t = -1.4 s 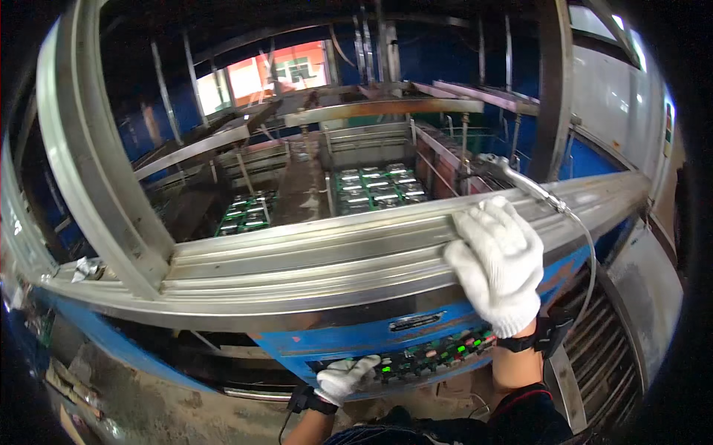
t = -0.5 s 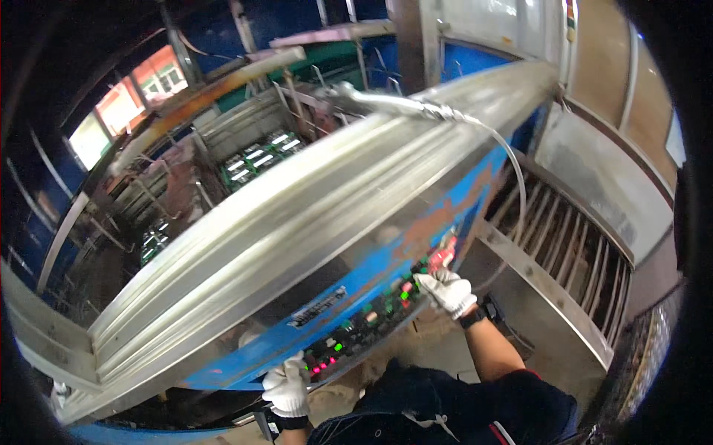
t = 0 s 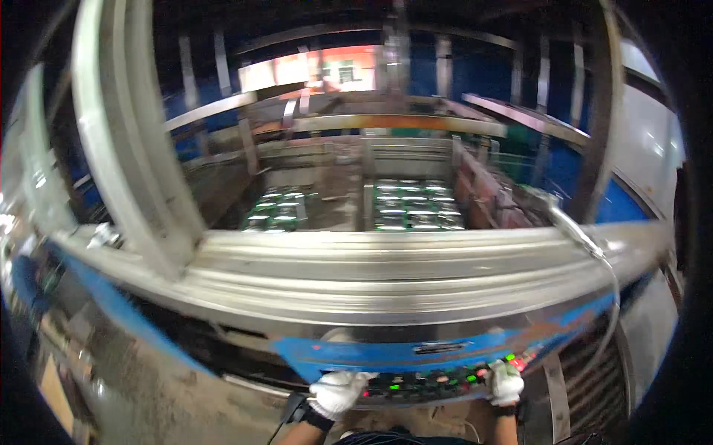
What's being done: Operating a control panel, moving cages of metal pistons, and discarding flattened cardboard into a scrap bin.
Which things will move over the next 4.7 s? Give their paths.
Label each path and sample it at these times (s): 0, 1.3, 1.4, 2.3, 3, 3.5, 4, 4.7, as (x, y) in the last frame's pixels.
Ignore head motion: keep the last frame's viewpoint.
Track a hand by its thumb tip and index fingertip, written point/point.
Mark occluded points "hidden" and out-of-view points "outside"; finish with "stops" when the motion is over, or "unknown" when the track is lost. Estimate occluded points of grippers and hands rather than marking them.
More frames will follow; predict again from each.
left hand: (359, 372)/(365, 376) (381, 373)/(384, 373) (379, 374)/(384, 372) (378, 374)/(384, 372) (379, 379)/(381, 376) (378, 378)/(381, 375) stops
right hand: (491, 370)/(495, 366) (495, 367)/(502, 363) (496, 368)/(502, 364) (497, 374)/(501, 372) (505, 364)/(500, 372) stops

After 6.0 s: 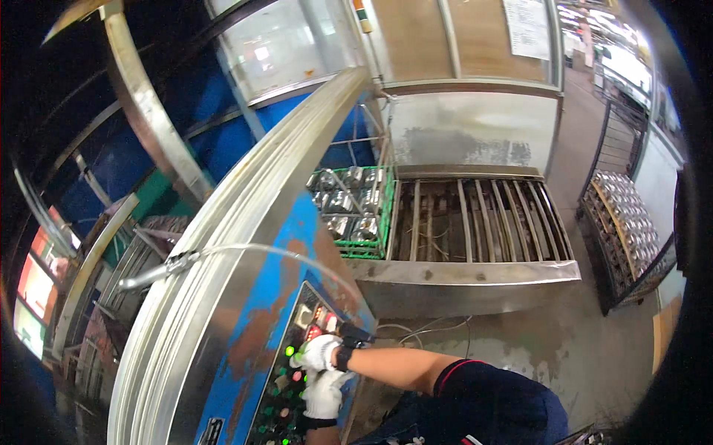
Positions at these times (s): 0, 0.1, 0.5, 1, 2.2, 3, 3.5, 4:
metal air blow gun with hose: (158, 273) (158, 273) (158, 273) (158, 273) (427, 290) (478, 248) (458, 233) (437, 226)
left hand: (334, 377)/(326, 356) (315, 374)/(316, 361) (294, 354)/(302, 360) (292, 331)/(305, 326) (293, 329)/(308, 316) (260, 339)/(271, 347) (259, 344)/(269, 348) (264, 349)/(269, 353)
right hand: (292, 365)/(303, 364) (292, 363)/(304, 361) (305, 352)/(308, 353) (237, 305)/(244, 242) (428, 312)/(423, 287) (456, 226)/(456, 229) (443, 228)/(452, 224) (421, 223)/(427, 221)

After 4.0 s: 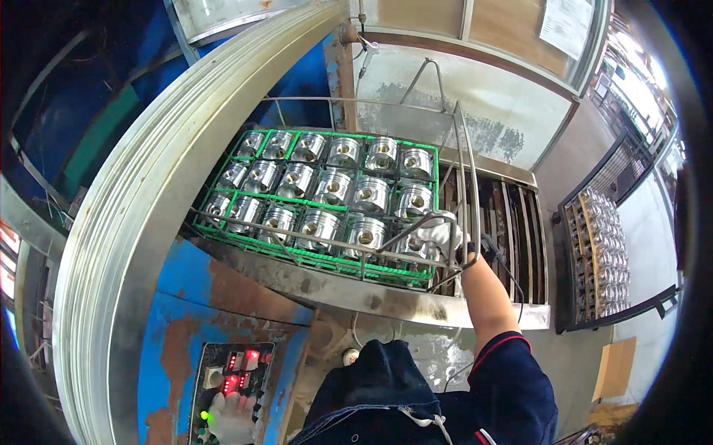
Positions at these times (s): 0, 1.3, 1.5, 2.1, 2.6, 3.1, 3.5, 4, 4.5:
metal air blow gun with hose: (437, 245) (391, 194) (363, 185) (295, 193) (260, 179) (270, 166) (300, 157) (346, 158) (415, 187)
left hand: (225, 399)/(231, 398) (221, 398)/(230, 400) (198, 389)/(207, 389) (190, 378)/(197, 378) (179, 377)/(188, 373) (168, 367)/(180, 360) (157, 349)/(168, 344) (153, 314)/(165, 312) (161, 283)/(173, 283)
right hand: (419, 239)/(425, 233) (380, 194)/(399, 193) (350, 193)/(364, 190) (284, 197)/(307, 194) (244, 173)/(257, 176) (250, 153)/(269, 160) (297, 159)/(311, 152) (334, 154)/(351, 160) (413, 173)/(431, 171)

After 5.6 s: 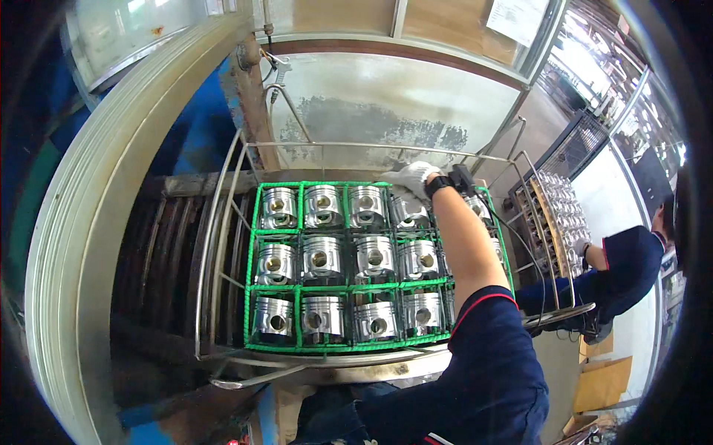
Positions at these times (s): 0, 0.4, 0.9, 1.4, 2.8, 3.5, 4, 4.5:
metal air blow gun with hose: (403, 191) (319, 211) (386, 300) (493, 339) hidden hidden hidden hidden
left hand: (209, 409)/(222, 403) (198, 428)/(211, 423) outside outside outside unknown
right hand: (383, 176)/(406, 195) (294, 191)/(309, 207) (356, 306)/(383, 299) (493, 320)/(500, 317) (412, 413)/(429, 391) outside (547, 432)/(540, 434) (568, 423)/(566, 422)

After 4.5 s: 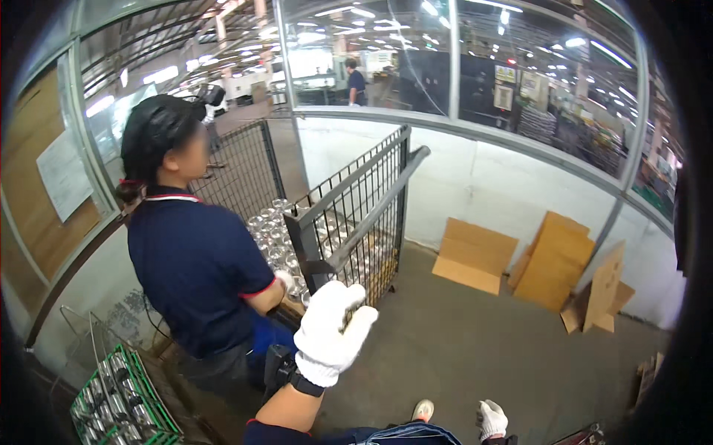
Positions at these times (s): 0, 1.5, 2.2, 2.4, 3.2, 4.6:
gray wire cage cart loaded with pistons: (312, 245) (341, 154) (329, 145) (321, 146) (254, 173) (232, 156)
left hand: (367, 313)/(358, 296) (349, 252)/(351, 260) (331, 246)/(327, 256) (310, 239)/(311, 251) (185, 232)/(186, 238) (169, 190)/(170, 194)
right hand: (489, 405)/(492, 399) (427, 161)/(425, 160) (431, 158)/(430, 156) (426, 157)/(424, 155) (341, 162)/(341, 162) (292, 153)/(291, 154)

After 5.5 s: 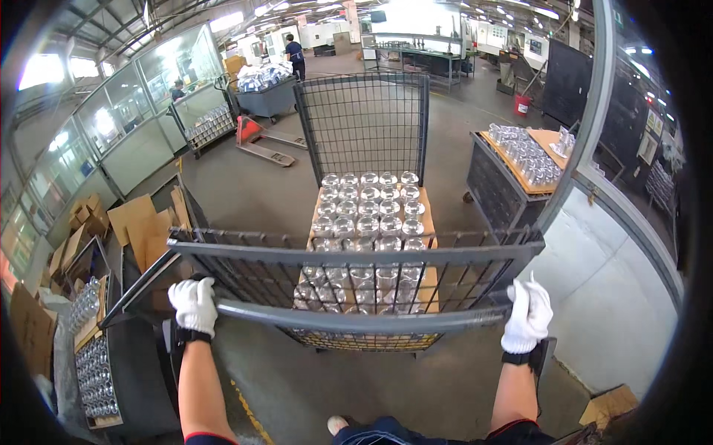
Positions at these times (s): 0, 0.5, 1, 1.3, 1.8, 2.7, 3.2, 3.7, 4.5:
gray wire cage cart loaded with pistons: (368, 243) (346, 196) (357, 158) (366, 140) (372, 110) (380, 83) (379, 80) (380, 74) (383, 63)
left hand: (206, 290)/(208, 287) (253, 201)/(250, 202) (262, 162)/(260, 157) (262, 149)/(262, 144) (290, 119)/(288, 115) (330, 90)/(327, 91) (345, 84)/(343, 85) (354, 77)/(351, 78) (361, 67)/(359, 68)
right hand: (518, 286)/(514, 293) (458, 192)/(469, 207) (430, 136)/(447, 151) (411, 117)/(424, 132) (413, 91)/(424, 102) (415, 77)/(422, 85) (425, 79)/(426, 81) (422, 71)/(423, 72) (414, 60)/(413, 61)

